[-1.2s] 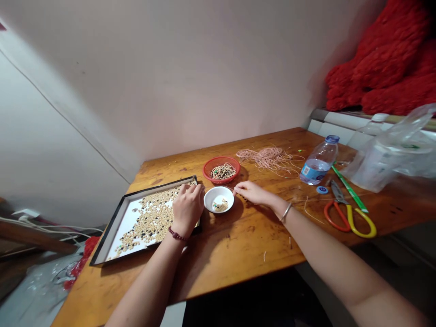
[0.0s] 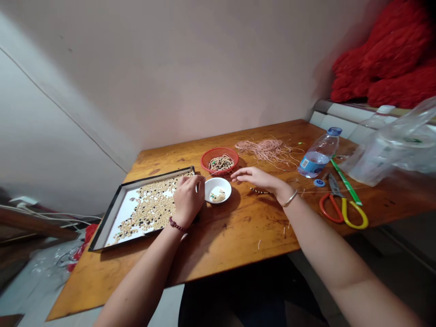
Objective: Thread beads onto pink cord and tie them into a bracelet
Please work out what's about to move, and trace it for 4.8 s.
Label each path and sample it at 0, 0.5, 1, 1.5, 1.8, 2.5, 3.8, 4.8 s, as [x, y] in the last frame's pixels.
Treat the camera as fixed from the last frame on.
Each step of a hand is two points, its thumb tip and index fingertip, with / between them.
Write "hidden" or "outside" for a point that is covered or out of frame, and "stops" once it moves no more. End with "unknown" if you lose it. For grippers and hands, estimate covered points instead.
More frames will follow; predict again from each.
pink cord strung with beads: [259, 192] [259, 192] [260, 194] [275, 193] [277, 194] [273, 194] [275, 194] [279, 194]
left hand: [203, 181]/[204, 182] [201, 180]/[202, 181] [202, 180]/[203, 182] [209, 183]/[209, 185] [213, 185]/[213, 187] [218, 185]/[218, 188] [224, 197]/[224, 201] [217, 184]/[218, 187]
right hand: [236, 179]/[231, 178] [233, 183]/[232, 188] [233, 189]/[233, 193] [231, 174]/[229, 173] [231, 172]/[231, 174] [225, 185]/[224, 186] [227, 184]/[224, 187] [231, 172]/[234, 179]

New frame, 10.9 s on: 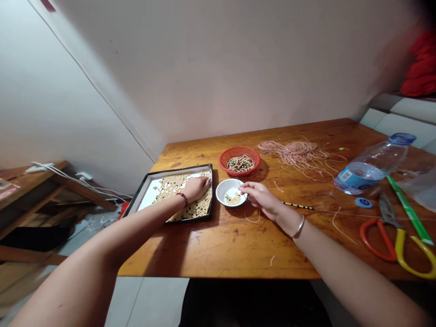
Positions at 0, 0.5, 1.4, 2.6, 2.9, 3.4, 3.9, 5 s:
pink cord strung with beads: [291, 204] [293, 205] [302, 205] [303, 205] [304, 205] [302, 205] [298, 205] [287, 206]
small white bowl: [232, 193] [232, 193] [232, 193] [232, 193] [232, 193] [233, 191] [232, 201] [230, 205]
handful of tan and dark beads: [204, 183] [203, 181] hidden [233, 196] [232, 196] [237, 196] [233, 207] [227, 209]
left hand: [210, 181]/[207, 187] [208, 176]/[203, 188] [238, 189]/[230, 192] [241, 188]/[240, 190] [234, 183]/[239, 187] [235, 194]/[229, 198] [232, 197]/[229, 196] [233, 205]/[230, 204]
right hand: [239, 188]/[241, 192] [240, 187]/[242, 189] [251, 180]/[253, 183] [251, 180]/[253, 183] [251, 180]/[253, 183] [250, 180]/[252, 183] [243, 183]/[244, 184] [238, 192]/[239, 192]

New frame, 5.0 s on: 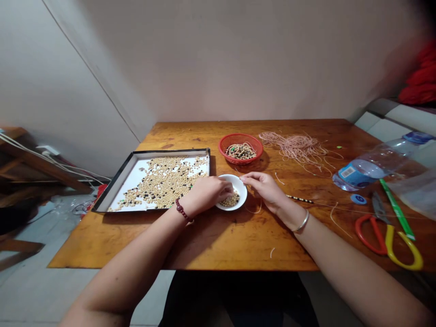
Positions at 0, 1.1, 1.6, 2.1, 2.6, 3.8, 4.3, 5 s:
left hand: [232, 194]/[228, 192] [235, 185]/[231, 183] [236, 185]/[232, 183] [235, 184]/[233, 183] [234, 180]/[232, 178] [234, 181]/[232, 166] [235, 178]/[233, 179] [234, 178]/[234, 173]
right hand: [241, 180]/[240, 180] [244, 188]/[251, 192] [245, 188]/[252, 192] [246, 187]/[251, 192] [240, 187]/[241, 188] [245, 185]/[249, 189] [241, 186]/[244, 188] [237, 183]/[237, 187]

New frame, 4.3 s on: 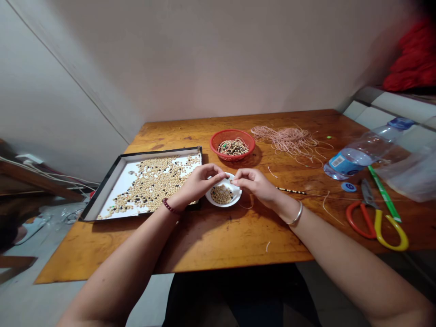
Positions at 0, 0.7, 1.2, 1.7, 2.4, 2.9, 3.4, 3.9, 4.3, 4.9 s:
left hand: [226, 176]/[225, 177] [226, 176]/[226, 170] [231, 201]/[230, 192] [228, 197]/[223, 196] [227, 178]/[226, 178] [228, 179]/[225, 176] [228, 177]/[228, 177] [228, 179]/[228, 179] [228, 178]/[228, 178] [228, 180]/[228, 172]

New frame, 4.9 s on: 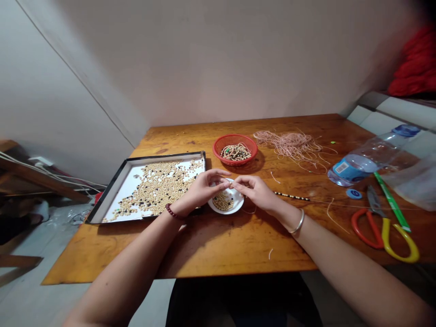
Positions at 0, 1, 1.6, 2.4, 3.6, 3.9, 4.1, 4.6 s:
pink cord strung with beads: [285, 195] [294, 197] [292, 196] stops
left hand: [231, 185]/[232, 178] [232, 199]/[228, 200] [228, 190]/[230, 189] [230, 189]/[230, 189] [234, 191]/[237, 189] [230, 190]/[240, 188] [232, 189]/[239, 182] [230, 187]/[235, 179]
right hand: [231, 186]/[231, 190] [242, 174]/[241, 179] [239, 176]/[241, 182] [235, 187]/[241, 192] [247, 165]/[235, 184] [247, 164]/[233, 186] [245, 166]/[233, 189] [241, 168]/[240, 190]

